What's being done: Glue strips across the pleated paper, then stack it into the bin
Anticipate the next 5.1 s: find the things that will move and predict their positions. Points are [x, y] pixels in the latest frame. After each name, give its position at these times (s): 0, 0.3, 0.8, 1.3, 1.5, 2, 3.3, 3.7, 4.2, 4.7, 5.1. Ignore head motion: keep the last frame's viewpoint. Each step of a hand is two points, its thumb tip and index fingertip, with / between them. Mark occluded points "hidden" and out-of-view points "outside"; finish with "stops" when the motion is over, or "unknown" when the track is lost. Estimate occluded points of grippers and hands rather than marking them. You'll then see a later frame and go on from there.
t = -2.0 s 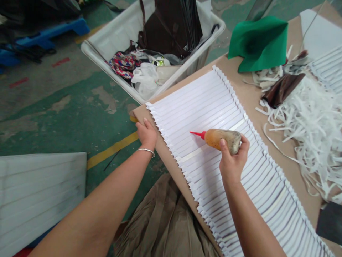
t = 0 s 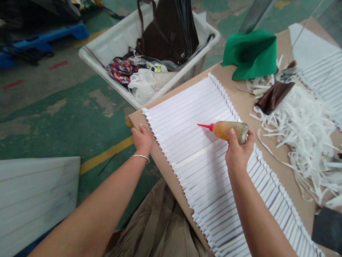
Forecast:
amber glue bottle with red nozzle: [228, 131] [213, 140] [192, 151] [253, 150] [255, 142] [257, 105] hidden [193, 132] [231, 116] [248, 98] [237, 104]
left hand: [141, 125]/[141, 129] [141, 125]/[141, 129] [140, 125]/[141, 129] [131, 123]/[134, 126] [128, 106]/[130, 107] [138, 102]/[140, 108] stops
right hand: [232, 132]/[244, 127] [213, 142]/[228, 134] [188, 157]/[207, 141] [272, 151]/[264, 144] [273, 142]/[265, 138] [267, 100]/[271, 104] unknown

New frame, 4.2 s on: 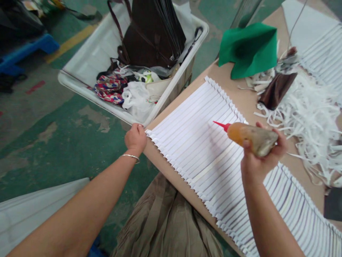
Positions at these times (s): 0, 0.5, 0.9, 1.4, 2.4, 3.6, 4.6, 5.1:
amber glue bottle with red nozzle: [249, 138] [257, 105] [247, 113] [221, 134] hidden [224, 124] [232, 129] [251, 98]
right hand: [245, 142]/[272, 133] [265, 102]/[272, 103] [254, 110]/[263, 109] [226, 134]/[236, 128] unknown

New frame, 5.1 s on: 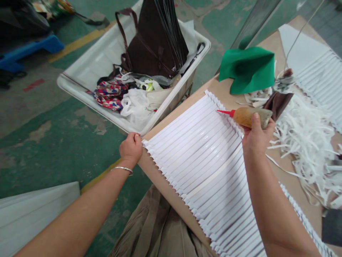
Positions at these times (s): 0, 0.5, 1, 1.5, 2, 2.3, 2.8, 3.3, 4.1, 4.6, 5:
amber glue bottle with red nozzle: [250, 118] [234, 126] [210, 143] [188, 161] [227, 129] [247, 113] [233, 119] [207, 137] [198, 151] [243, 110] [236, 111]
right hand: [258, 116]/[265, 115] [239, 126]/[248, 122] [213, 144]/[224, 138] [187, 165]/[203, 151] unknown

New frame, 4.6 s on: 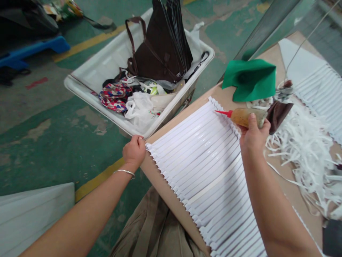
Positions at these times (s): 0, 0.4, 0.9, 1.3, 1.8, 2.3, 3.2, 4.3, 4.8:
amber glue bottle with red nozzle: [246, 118] [239, 118] [220, 132] [203, 143] [187, 153] [245, 116] hidden [179, 147] [252, 132]
right hand: [255, 115]/[261, 116] [245, 116]/[254, 115] [224, 132]/[233, 127] [205, 143]/[217, 137] [185, 157]/[201, 144] [251, 115]/[262, 113] unknown

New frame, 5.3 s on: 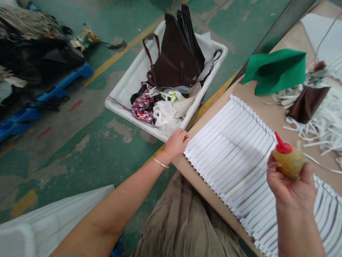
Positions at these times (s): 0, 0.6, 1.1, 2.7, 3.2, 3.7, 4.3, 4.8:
amber glue bottle with red nozzle: [289, 158] [282, 177] [275, 170] [257, 105] [240, 118] [224, 132] [217, 140] [275, 155]
left hand: [187, 139]/[188, 140] [183, 143]/[184, 146] [184, 142]/[184, 143] [173, 138]/[174, 142] [173, 139]/[174, 142] [173, 139]/[174, 142] [173, 140]/[174, 143] [166, 142]/[169, 141]
right hand: [310, 164]/[298, 154] [305, 185]/[289, 173] [297, 175]/[285, 169] [260, 101]/[270, 100] [245, 116]/[254, 113] [226, 132]/[237, 127] [214, 143]/[231, 133] [294, 157]/[275, 145]

